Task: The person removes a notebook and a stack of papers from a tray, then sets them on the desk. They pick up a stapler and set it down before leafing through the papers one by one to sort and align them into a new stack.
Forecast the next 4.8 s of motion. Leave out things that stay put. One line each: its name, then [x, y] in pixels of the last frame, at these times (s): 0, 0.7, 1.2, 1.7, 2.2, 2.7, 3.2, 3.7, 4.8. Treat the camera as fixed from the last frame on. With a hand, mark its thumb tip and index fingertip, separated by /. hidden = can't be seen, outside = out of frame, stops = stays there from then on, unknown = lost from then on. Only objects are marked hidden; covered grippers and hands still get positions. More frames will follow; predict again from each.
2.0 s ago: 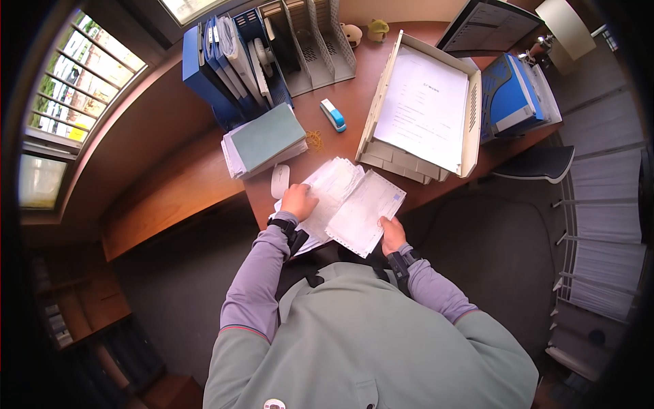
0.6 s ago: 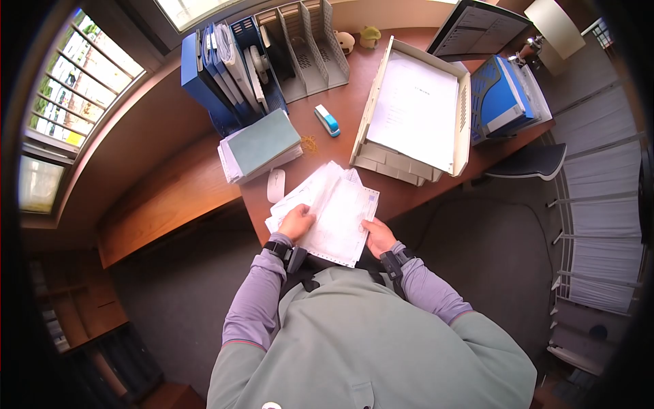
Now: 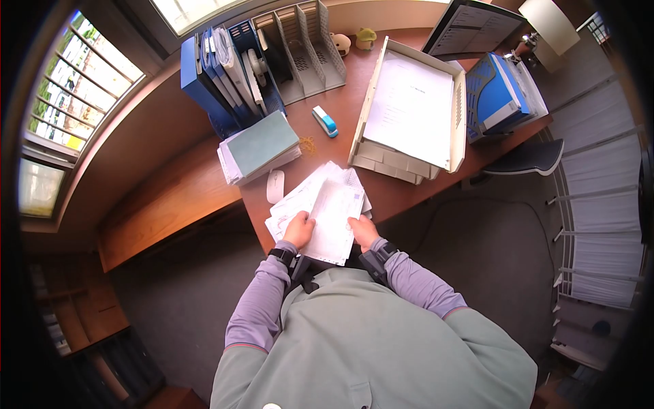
bundle of white receipts: [333, 222] [352, 234] [350, 230] [351, 222] [360, 232] [388, 235] [343, 249] [328, 242] [327, 242]
left hand: [314, 221]/[309, 218] [332, 230]/[329, 231] [329, 230]/[329, 233] [330, 214]/[335, 216] [344, 227]/[337, 225] [307, 232]/[298, 214] [307, 232]/[297, 215] [303, 223]/[298, 211] [309, 238]/[311, 227]
right hand: [350, 218]/[345, 216] [366, 228]/[358, 225] [364, 223]/[357, 217] [365, 215]/[358, 209] [371, 224]/[365, 218] [402, 238]/[401, 229] [357, 251]/[356, 243] [340, 247]/[342, 239] [336, 245]/[336, 237]

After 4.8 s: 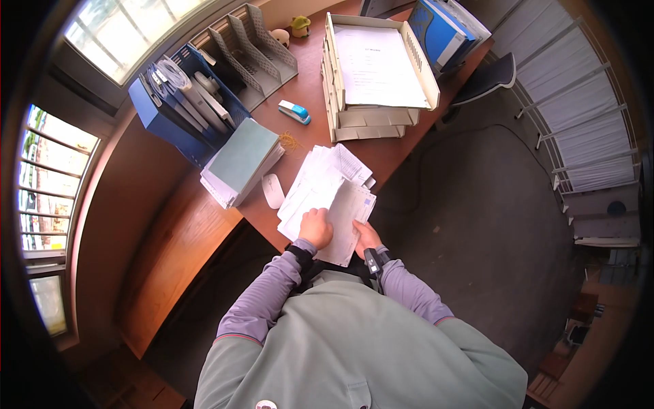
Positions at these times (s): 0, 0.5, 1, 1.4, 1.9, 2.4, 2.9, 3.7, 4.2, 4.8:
bundle of white receipts: [345, 222] [353, 225] [355, 229] [375, 226] [368, 229] [371, 222] [354, 222] [351, 230] [371, 232] [349, 225]
left hand: [328, 225]/[324, 213] [342, 228]/[335, 209] [330, 222]/[324, 212] [310, 202]/[306, 186] [304, 185]/[304, 183] [298, 174]/[291, 161] [318, 203]/[301, 189] [317, 206]/[315, 197] [319, 218]/[309, 198] [311, 211]/[305, 199]
right hand: [354, 221]/[350, 215] [365, 223]/[360, 216] [367, 226]/[361, 220] [388, 225]/[384, 218] [380, 227]/[376, 219] [384, 221]/[379, 214] [368, 220]/[359, 215] [365, 228]/[354, 221] [371, 227]/[365, 223] [359, 226]/[356, 220]

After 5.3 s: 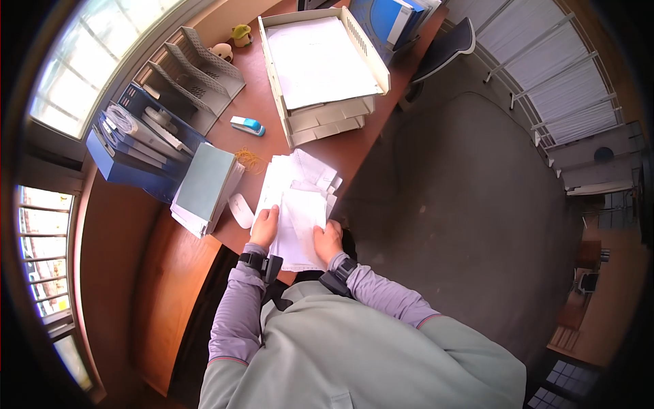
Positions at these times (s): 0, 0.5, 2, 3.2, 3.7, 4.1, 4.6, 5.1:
bundle of white receipts: [304, 229] [300, 229] [293, 227] [344, 222] [377, 219] [378, 220] [350, 237] [297, 234]
left hand: [277, 209]/[272, 214] [287, 213]/[280, 218] [278, 223]/[276, 214] [289, 226]/[278, 215] [283, 224]/[277, 218] [274, 230]/[274, 223] [263, 230]/[267, 227] [266, 224]/[270, 224]
right hand: [316, 228]/[322, 224] [317, 225]/[322, 219] [308, 228]/[311, 220] [352, 241]/[345, 234] [360, 225]/[352, 219] [362, 228]/[353, 222] [361, 241]/[352, 235] [311, 231]/[305, 224]

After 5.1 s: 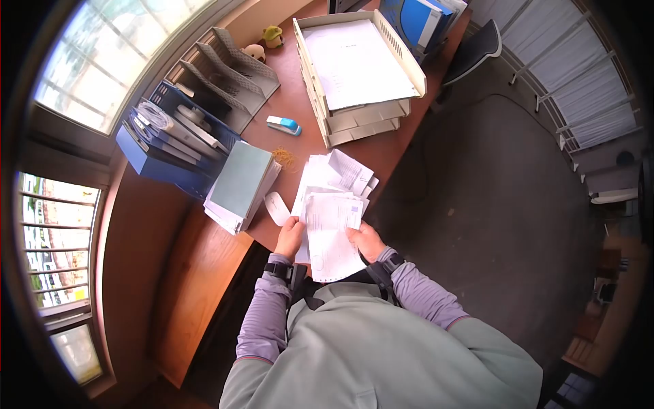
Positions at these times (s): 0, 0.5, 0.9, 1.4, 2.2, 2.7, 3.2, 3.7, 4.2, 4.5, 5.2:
bundle of white receipts: [333, 233] [328, 226] [311, 223] [302, 221] [302, 229] [314, 240] [316, 242] [327, 232] [325, 229] [316, 227] [309, 227]
left hand: [303, 222]/[307, 222] [308, 228]/[305, 213] [300, 228]/[299, 211] [297, 232]/[300, 213] [297, 226]/[310, 215] [302, 230]/[316, 223] [303, 229]/[314, 220] [313, 240]/[316, 230] [317, 237]/[318, 225] [320, 229]/[306, 221] [302, 225]/[314, 227]
right hand: [347, 231]/[341, 224] [345, 229]/[347, 222] [334, 235]/[335, 223] [328, 230]/[328, 215] [326, 230]/[324, 220] [315, 243]/[316, 227] [318, 236]/[317, 216] [336, 227]/[331, 221] [333, 227]/[331, 221] [327, 227]/[331, 219] [314, 251]/[317, 233]

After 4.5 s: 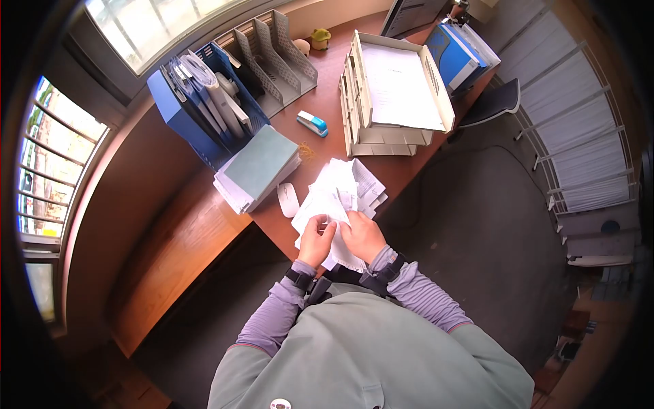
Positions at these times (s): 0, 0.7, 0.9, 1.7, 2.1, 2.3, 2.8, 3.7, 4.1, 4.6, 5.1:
bundle of white receipts: [330, 223] [322, 222] [323, 223] [335, 226] [346, 224] [342, 223] [305, 223] [235, 173] [242, 190] [316, 210] [332, 205]
sheaf of white printed forms: hidden hidden hidden [363, 222] [373, 219] [370, 220] [363, 222] [358, 206] [345, 213] hidden hidden
left hand: [333, 227]/[319, 216] [316, 219]/[324, 224] [314, 219]/[318, 215] [336, 218]/[337, 217] [340, 214]/[346, 217] [340, 215]/[344, 219] [290, 212]/[299, 214] [228, 165]/[227, 168] [235, 189]/[236, 189] [317, 231]/[312, 227] [321, 240]/[298, 215]
right hand: [344, 224]/[348, 219] [325, 245]/[330, 229] [330, 237]/[332, 222] [366, 214]/[364, 208] [380, 200]/[369, 203] [372, 204]/[370, 204] [374, 213]/[375, 208] [369, 204]/[371, 199] [367, 213]/[377, 208] [313, 221]/[304, 220] [350, 210]/[338, 207]

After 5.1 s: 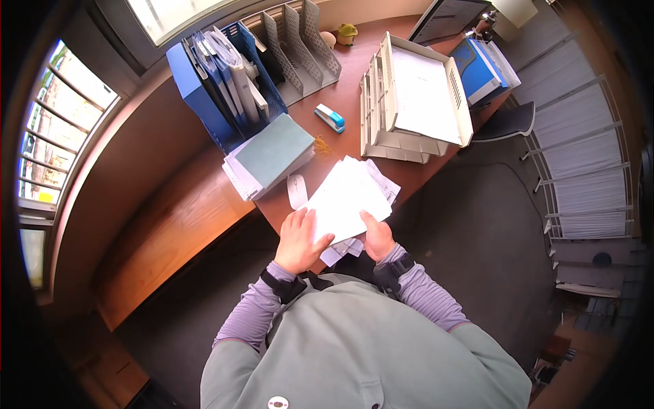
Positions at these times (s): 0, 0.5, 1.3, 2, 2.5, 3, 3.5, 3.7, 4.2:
bundle of white receipts: [345, 204] [340, 206] [347, 227] [310, 223] [271, 206] [219, 197] [196, 215] [179, 213] [199, 178]
left hand: [331, 238]/[311, 210] [305, 227]/[313, 217] [318, 249]/[321, 235] [298, 250]/[296, 235] [254, 231]/[257, 223] [201, 213]/[208, 212] [184, 226]/[184, 220] [174, 227]/[174, 225] [181, 202]/[187, 196]
right hand: [363, 211]/[351, 207] [370, 207]/[363, 190] [383, 224]/[375, 210] [343, 207]/[331, 204] [303, 194]/[297, 193] [271, 170]/[275, 180] [270, 171]/[274, 180] [269, 169]/[273, 180] [270, 165]/[271, 175]

